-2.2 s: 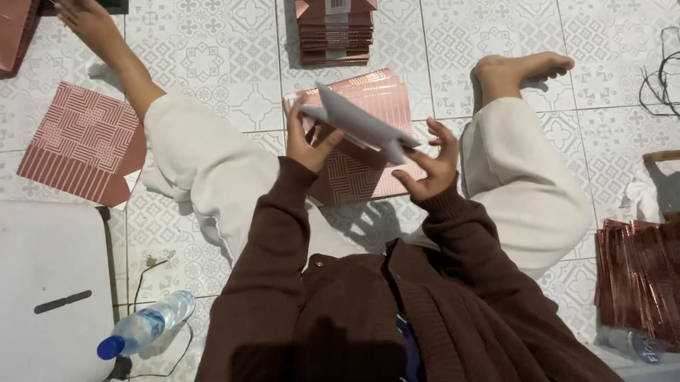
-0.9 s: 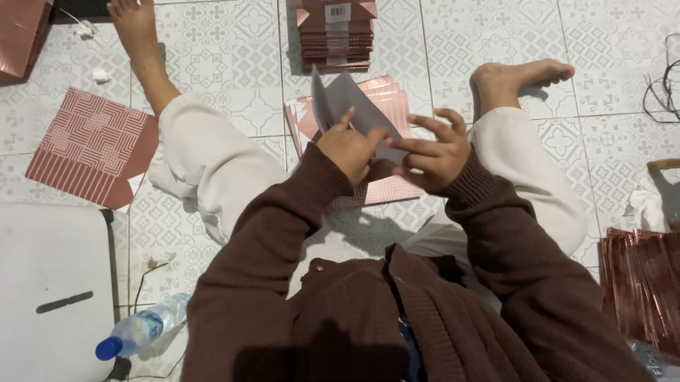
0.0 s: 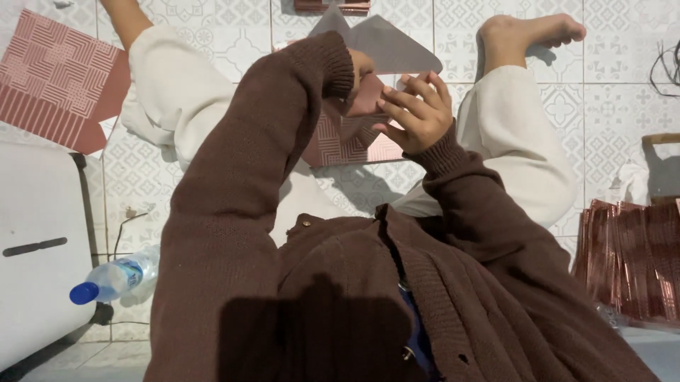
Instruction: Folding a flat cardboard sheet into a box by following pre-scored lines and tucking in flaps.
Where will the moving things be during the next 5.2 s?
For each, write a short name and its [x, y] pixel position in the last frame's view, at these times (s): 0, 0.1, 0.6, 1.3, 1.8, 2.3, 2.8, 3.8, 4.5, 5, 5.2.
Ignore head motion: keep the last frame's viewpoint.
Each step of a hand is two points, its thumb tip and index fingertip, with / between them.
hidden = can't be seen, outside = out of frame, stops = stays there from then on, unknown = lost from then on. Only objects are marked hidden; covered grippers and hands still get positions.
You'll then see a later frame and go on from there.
pink patterned cardboard box blank: [372, 83] [375, 82] [375, 80] [376, 70] [365, 69] [357, 85] [370, 88] [383, 89] [388, 76] [393, 75] [392, 71]
left hand: [340, 108]/[355, 89] [341, 108]/[358, 89] [355, 84]/[359, 80] [357, 107]/[355, 113] [367, 121]/[360, 124] [403, 139]/[393, 117] [401, 64]/[395, 70] [399, 88]/[408, 26] [381, 111]/[382, 105] [393, 112]/[394, 101] [392, 108]/[390, 104]
right hand: [369, 119]/[381, 99] [370, 116]/[381, 101] [378, 108]/[383, 108] [376, 109]/[380, 110] [380, 122]/[390, 116] [405, 105]/[415, 100] [410, 107]/[414, 101] [425, 93]/[426, 88] [396, 123]/[405, 109] [397, 116]/[403, 108] [397, 114]/[403, 109]

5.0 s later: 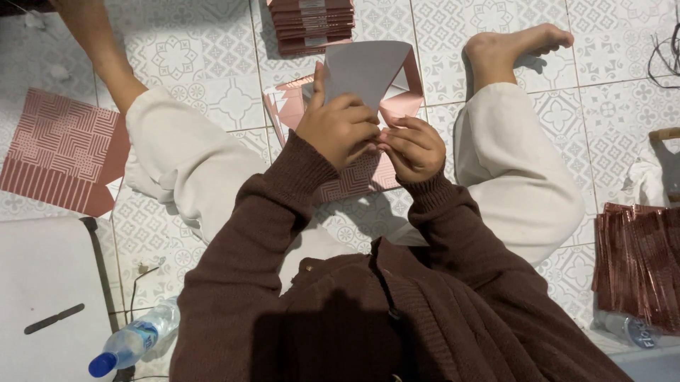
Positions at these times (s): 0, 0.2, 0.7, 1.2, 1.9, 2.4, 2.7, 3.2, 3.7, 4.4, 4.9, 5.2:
pink patterned cardboard box blank: [368, 106] [366, 103] [356, 108] [349, 110] [346, 110] [359, 120] [349, 114] [335, 112] [336, 115] [337, 115] [326, 115] [323, 112]
left hand: [374, 140]/[373, 130] [372, 136]/[370, 133] [356, 130]/[363, 132] [368, 145]/[370, 133] [382, 132]/[374, 137] [340, 162]/[334, 148] [351, 152]/[348, 146] [338, 165]/[359, 141] [339, 155]/[353, 141] [333, 150]/[340, 137] [349, 139]/[349, 113] [349, 156]/[339, 140]
right hand: [377, 144]/[382, 137] [377, 143]/[382, 138] [390, 143]/[386, 141] [392, 150]/[398, 140] [389, 146]/[391, 142] [411, 109]/[411, 92] [374, 161]/[374, 134] [371, 147]/[379, 136] [371, 132]/[374, 133] [356, 153]/[359, 145] [350, 152]/[353, 144] [349, 148]/[351, 142]

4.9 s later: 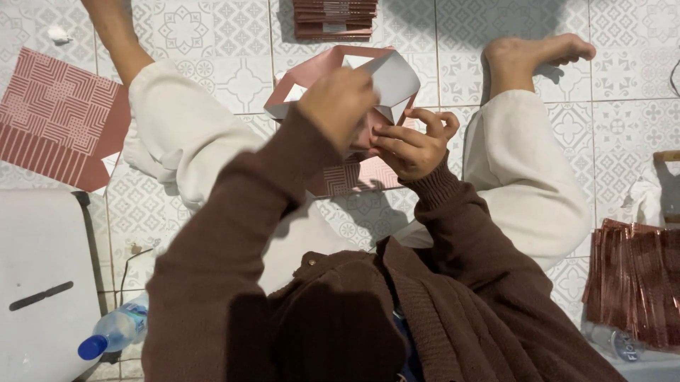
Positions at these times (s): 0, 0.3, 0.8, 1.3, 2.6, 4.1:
pink patterned cardboard box blank: [345, 103] [343, 99] [344, 101] [352, 97] [345, 94] [358, 139]
left hand: [365, 130]/[368, 103] [365, 148]/[355, 131] [361, 143]/[356, 137] [362, 146]/[357, 141] [386, 120]/[382, 91] [367, 117]/[368, 105]
right hand: [368, 145]/[371, 137] [367, 141]/[369, 134] [369, 143]/[372, 141] [369, 148]/[367, 145] [388, 123]/[399, 114] [393, 131]/[398, 122]

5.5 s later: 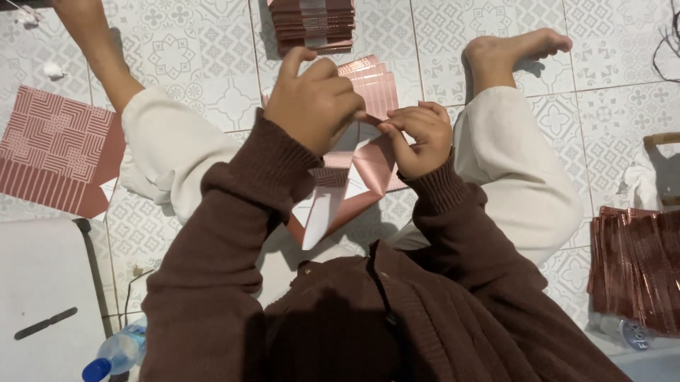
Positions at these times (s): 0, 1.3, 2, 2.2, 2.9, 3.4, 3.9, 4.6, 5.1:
pink patterned cardboard box blank: [342, 170] [347, 105] [346, 109] [346, 109] [344, 109] [331, 108] [339, 117] [333, 126] [343, 126]
left hand: [359, 106]/[353, 101] [353, 154]/[350, 125] [356, 150]/[356, 121] [356, 153]/[357, 127] [357, 145]/[352, 149] [353, 141]/[348, 147] [333, 165]/[320, 130] [327, 159]/[323, 158] [328, 169]/[322, 161]
right hand: [383, 127]/[384, 129] [371, 139]/[375, 130] [360, 149]/[359, 147] [360, 150]/[359, 148] [360, 151]/[362, 148] [365, 153]/[368, 148] [385, 141]/[383, 143] [366, 158]/[370, 147] [365, 157]/[372, 147]

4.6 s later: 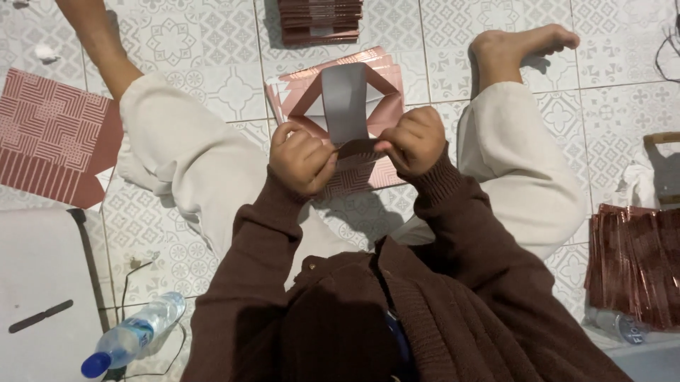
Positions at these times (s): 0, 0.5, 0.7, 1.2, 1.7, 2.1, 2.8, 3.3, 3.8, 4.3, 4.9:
pink patterned cardboard box blank: [344, 115] [356, 114] [353, 115] [349, 115] [352, 123] [353, 120] [356, 157] [360, 122] [357, 139] [351, 125] [351, 128]
left hand: [338, 149]/[333, 148] [340, 158]/[333, 150] [341, 150]/[337, 145] [338, 143]/[335, 148] [320, 195]/[284, 133] [323, 183]/[308, 131] [347, 149]/[343, 108] [330, 122]/[324, 111] [321, 118]/[313, 118] [312, 90]/[311, 98] [311, 88]/[307, 94]
right hand: [378, 147]/[381, 137] [378, 146]/[385, 137] [373, 147]/[385, 145] [372, 162]/[388, 152] [420, 172]/[438, 88] [386, 167]/[388, 137] [385, 157]/[391, 128] [429, 119]/[441, 101] [384, 130]/[390, 116] [370, 84]/[382, 90] [373, 76]/[378, 86]

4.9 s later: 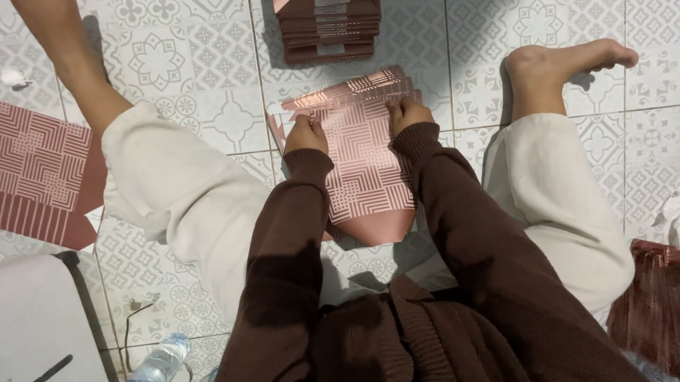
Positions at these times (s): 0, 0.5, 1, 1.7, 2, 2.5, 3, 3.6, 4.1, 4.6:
left hand: [316, 121]/[311, 125] [323, 125]/[319, 125] [349, 161]/[326, 124] [332, 146]/[316, 141] [330, 143]/[319, 139] [325, 138]/[319, 133] [335, 133]/[327, 125] [334, 139]/[335, 124] [343, 173]/[331, 121] [354, 176]/[351, 152]
right hand: [391, 107]/[396, 114] [392, 108]/[402, 109] [360, 131]/[354, 113] [375, 158]/[374, 118] [374, 159]/[374, 120] [375, 152]/[376, 121] [331, 116]/[334, 116] [356, 146]/[353, 110] [380, 140]/[391, 100] [395, 166]/[387, 151]

